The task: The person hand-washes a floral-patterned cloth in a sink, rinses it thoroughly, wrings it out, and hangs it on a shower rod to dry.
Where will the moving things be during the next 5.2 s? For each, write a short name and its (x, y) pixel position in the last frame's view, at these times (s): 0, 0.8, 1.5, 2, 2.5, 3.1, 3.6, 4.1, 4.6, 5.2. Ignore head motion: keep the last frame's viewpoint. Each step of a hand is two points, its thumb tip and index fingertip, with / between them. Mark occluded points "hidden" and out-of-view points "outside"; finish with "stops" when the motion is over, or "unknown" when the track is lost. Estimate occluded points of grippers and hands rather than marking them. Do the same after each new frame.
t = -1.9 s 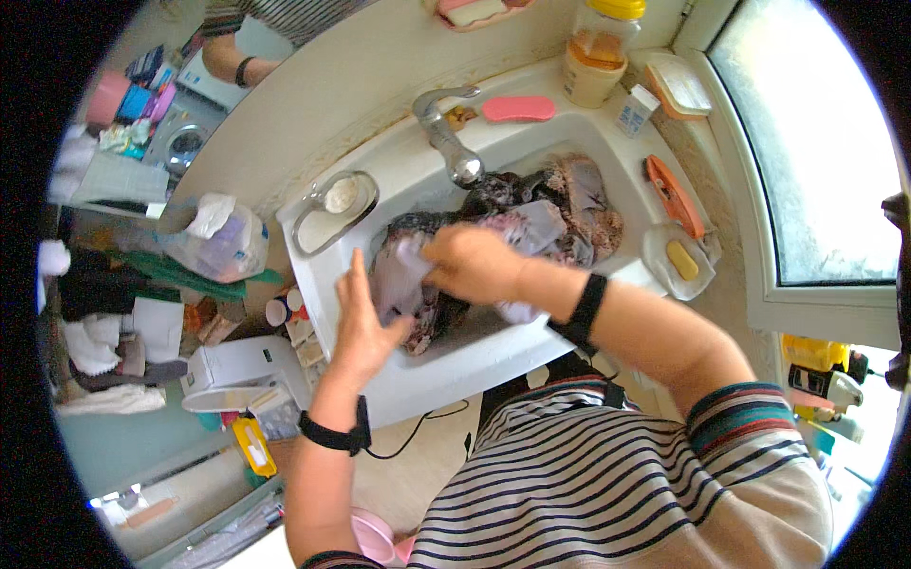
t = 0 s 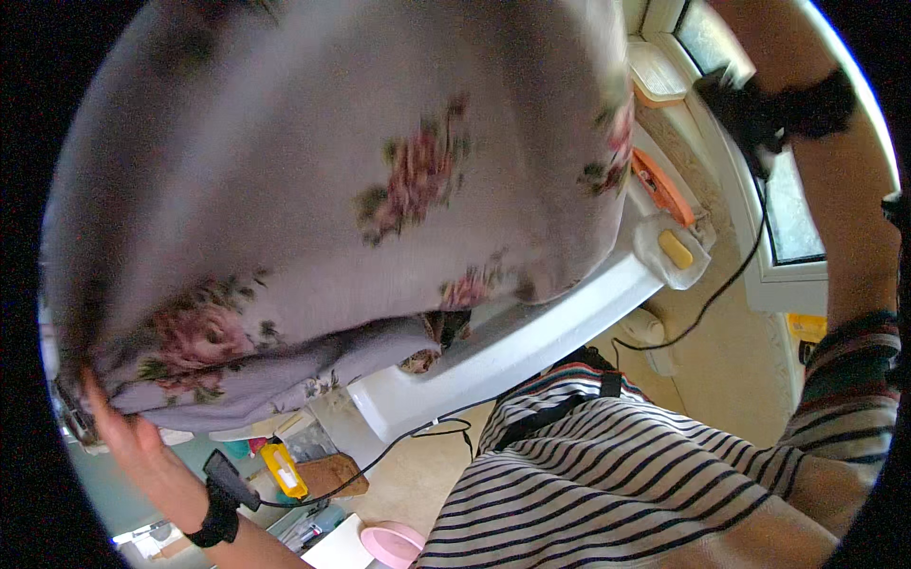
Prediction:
lavender floral cloth with lace trim: (370, 199) (433, 279) (434, 273) (457, 262) (468, 246) (415, 238) (335, 253) (294, 273) (310, 245) (235, 311)
left hand: (95, 373)/(103, 352) (340, 371)/(320, 349) (359, 351)/(341, 330) (385, 279)/(380, 262) (415, 268)/(411, 250) (269, 248)/(263, 253) (161, 309)/(182, 316) (260, 316)/(250, 286) (211, 330)/(206, 316) (89, 385)/(92, 374)
right hand: outside (551, 249)/(527, 228) (501, 250)/(506, 245) (525, 245)/(516, 234) (523, 129)/(512, 124) (435, 46)/(441, 42) outside unknown

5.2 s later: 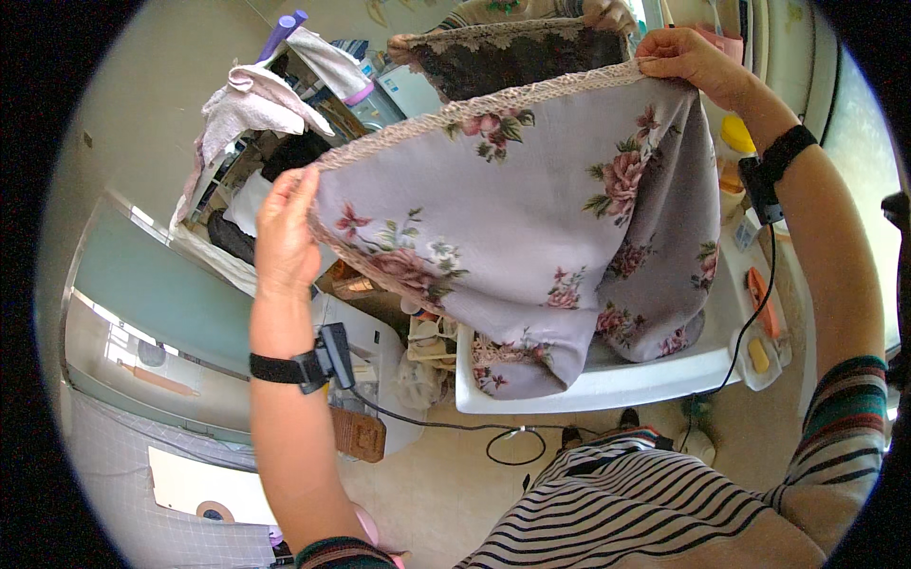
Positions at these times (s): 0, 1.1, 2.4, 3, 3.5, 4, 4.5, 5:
lavender floral cloth with lace trim: (527, 220) (549, 272) (542, 283) (573, 250) (539, 183) (533, 217) (519, 223) (537, 247)
left hand: (308, 169)/(320, 167) (354, 194)/(361, 192) (408, 197)/(404, 201) (365, 187)/(365, 197) (246, 148)/(255, 158) (280, 190)/(283, 198) (290, 205)/(292, 212) (419, 169)/(413, 151)
right hand: (642, 68)/(641, 66) (627, 177)/(635, 173) (593, 239)/(596, 254) (649, 159)/(664, 159) (608, 9)/(622, 17) (587, 56)/(600, 60) (570, 69)/(575, 68) (441, 157)/(440, 145)

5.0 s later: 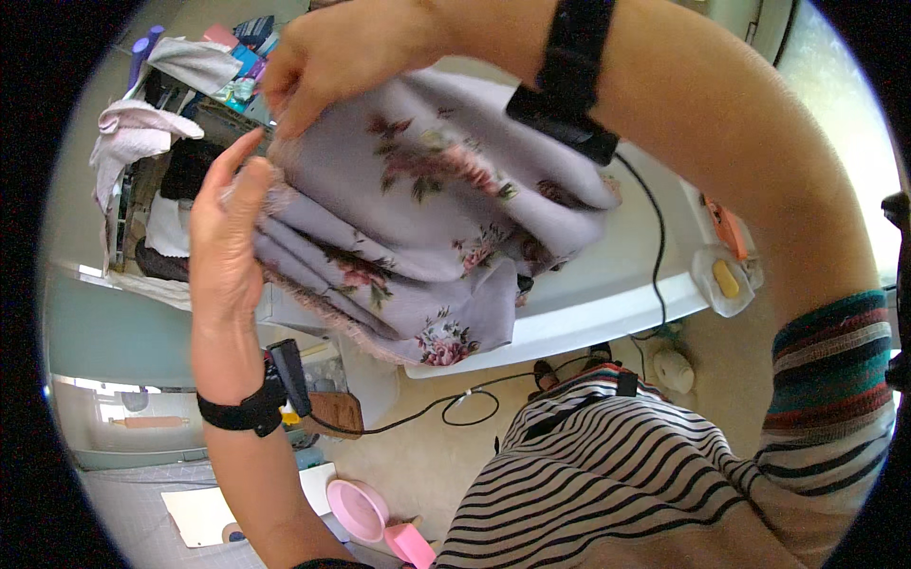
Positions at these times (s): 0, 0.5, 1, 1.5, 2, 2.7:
lavender floral cloth with lace trim: (427, 213) (447, 237) (448, 256) (456, 248) (471, 203) (474, 197)
left hand: (265, 166)/(267, 142) (311, 203)/(294, 212) (297, 242)/(282, 242) (285, 228)/(275, 222) (267, 214)/(266, 195) (397, 212)/(397, 165)
right hand: (287, 144)/(292, 127) (478, 233)/(445, 196) (553, 264)/(530, 250) (580, 217)/(565, 200) (543, 45)/(539, 36) (319, 83)/(337, 60)

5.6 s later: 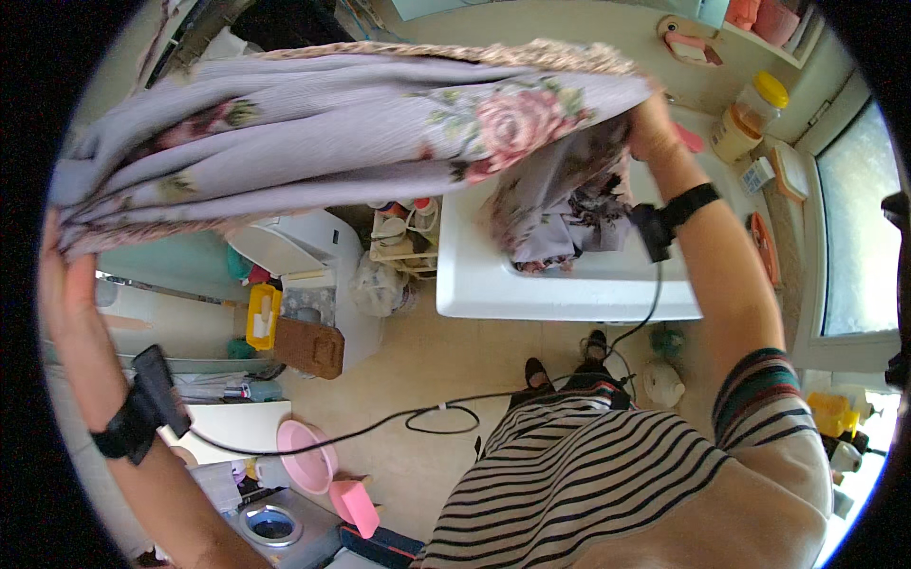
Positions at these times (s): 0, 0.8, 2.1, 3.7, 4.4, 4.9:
lavender floral cloth with lace trim: (427, 142) (716, 89) (642, 194) (713, 118) (664, 93) (694, 103)
left hand: (72, 198)/(83, 178) (287, 31)/(302, 14) (585, 172)/(590, 132) outside (535, 101)/(540, 70) unknown

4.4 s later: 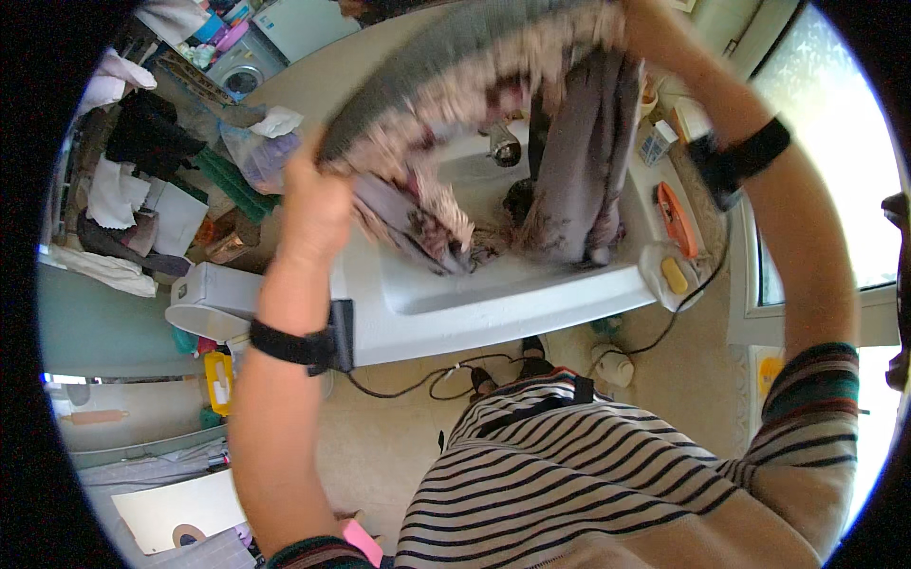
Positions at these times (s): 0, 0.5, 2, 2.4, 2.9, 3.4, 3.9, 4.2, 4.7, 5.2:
lavender floral cloth with lace trim: (498, 100) (535, 101) (426, 97) (481, 106) (411, 208) (411, 181) (427, 224) (432, 246) (426, 265) (405, 251)
right hand: (617, 25)/outside outside unknown

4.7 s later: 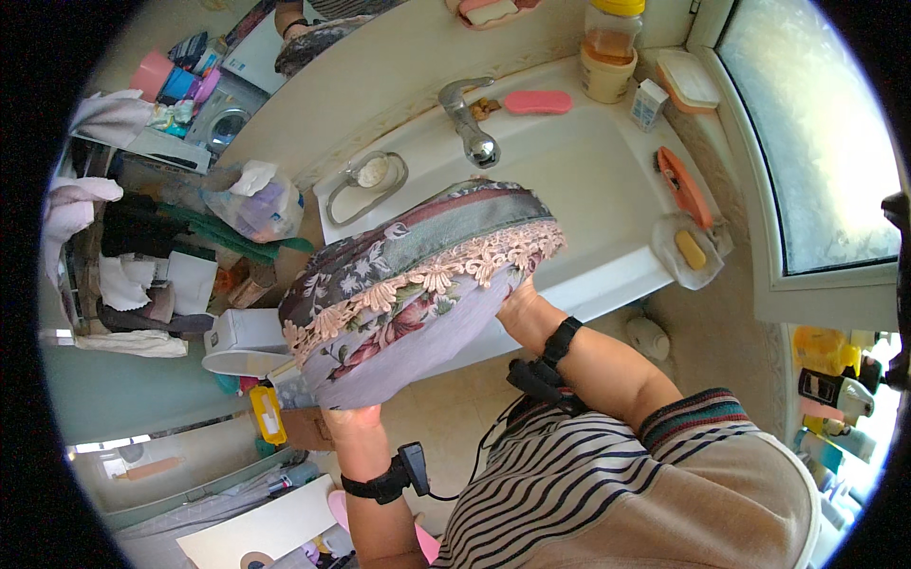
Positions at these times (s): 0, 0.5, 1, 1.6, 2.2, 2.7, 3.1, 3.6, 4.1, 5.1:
lavender floral cloth with lace trim: (420, 292) (391, 286) (355, 260) (402, 298) (451, 267) (507, 236) (523, 226) (513, 219) (506, 209) (509, 211)
left hand: (312, 348)/(330, 315) (289, 325)/(305, 291) (260, 298)/(281, 262) (300, 362)/(316, 319) (385, 366)/(389, 346) (314, 443)/(316, 435) (367, 489)/(371, 487) (408, 517)/(413, 515) (453, 528)/(459, 527) (462, 517)/(466, 518)
right hand: (517, 235)/(474, 234) (491, 238)/(452, 253) (461, 293)/(435, 327) (477, 247)/(436, 241) (519, 240)/(481, 226) (565, 217)/(526, 209) (602, 227)/(567, 217) (609, 208)/(574, 206) (592, 187)/(558, 191) (590, 186)/(559, 193)

